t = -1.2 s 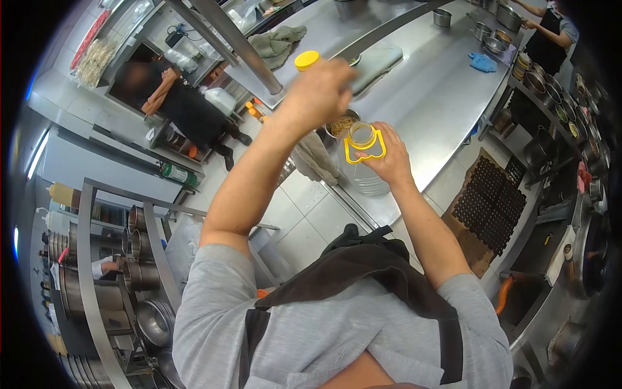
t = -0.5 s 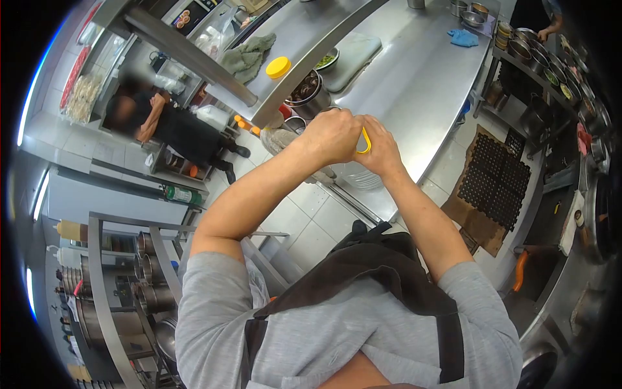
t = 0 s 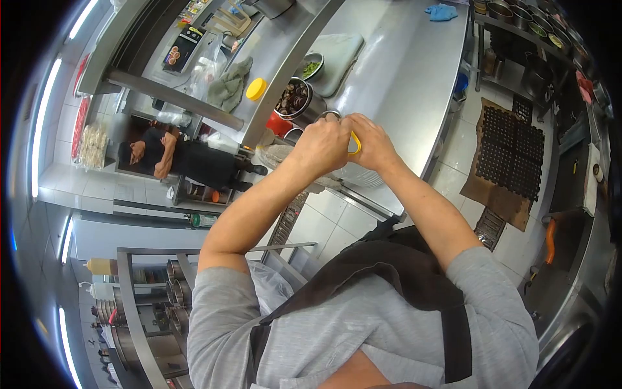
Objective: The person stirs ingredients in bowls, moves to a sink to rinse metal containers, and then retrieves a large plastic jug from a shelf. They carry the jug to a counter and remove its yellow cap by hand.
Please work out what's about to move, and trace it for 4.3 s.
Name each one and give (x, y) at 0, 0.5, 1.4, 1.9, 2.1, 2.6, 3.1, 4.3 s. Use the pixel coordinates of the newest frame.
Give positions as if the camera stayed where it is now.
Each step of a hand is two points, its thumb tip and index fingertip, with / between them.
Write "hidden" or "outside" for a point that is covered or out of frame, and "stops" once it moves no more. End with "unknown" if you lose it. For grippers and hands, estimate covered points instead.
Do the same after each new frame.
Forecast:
large clear plastic jug with yellow handle: (354, 160) (352, 159) (325, 178) (328, 179) (329, 181) (332, 183) (331, 178) (330, 164)
left hand: (338, 142)/(338, 129) (336, 149)/(323, 124) (335, 157)/(313, 142) (342, 157)/(314, 145) (342, 157)/(315, 146) (343, 155)/(318, 143) (342, 158)/(316, 144) (332, 150)/(318, 129)
right hand: (343, 151)/(346, 118) (342, 152)/(344, 118) (328, 148)/(316, 143) (331, 148)/(321, 140) (327, 148)/(324, 141) (329, 150)/(325, 144) (339, 135)/(327, 128) (343, 137)/(328, 133)

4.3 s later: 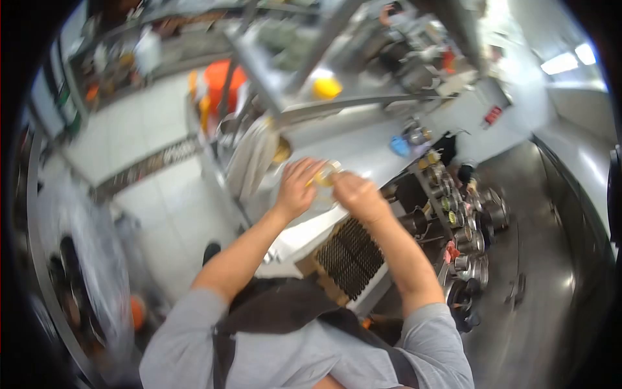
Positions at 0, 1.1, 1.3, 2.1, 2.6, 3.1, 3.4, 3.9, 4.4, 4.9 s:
large clear plastic jug with yellow handle: (305, 193) (320, 194) (319, 197) (328, 200) (330, 198) (334, 198) stops
left hand: (312, 183)/(321, 160) (334, 177)/(337, 152) (333, 176)/(337, 150) (339, 177)/(346, 164) (340, 175)/(341, 159) (336, 177)/(349, 167) (334, 174)/(348, 167) (338, 173)/(335, 154) (333, 177)/(344, 163) (336, 177)/(346, 165)
right hand: (340, 186)/(336, 174) (341, 180)/(345, 169) (337, 183)/(340, 173) (340, 185)/(344, 178) (338, 185)/(344, 177) (339, 185)/(344, 178) (339, 185)/(344, 178) (345, 186)/(352, 178) (342, 187)/(348, 175) (342, 187)/(347, 179)

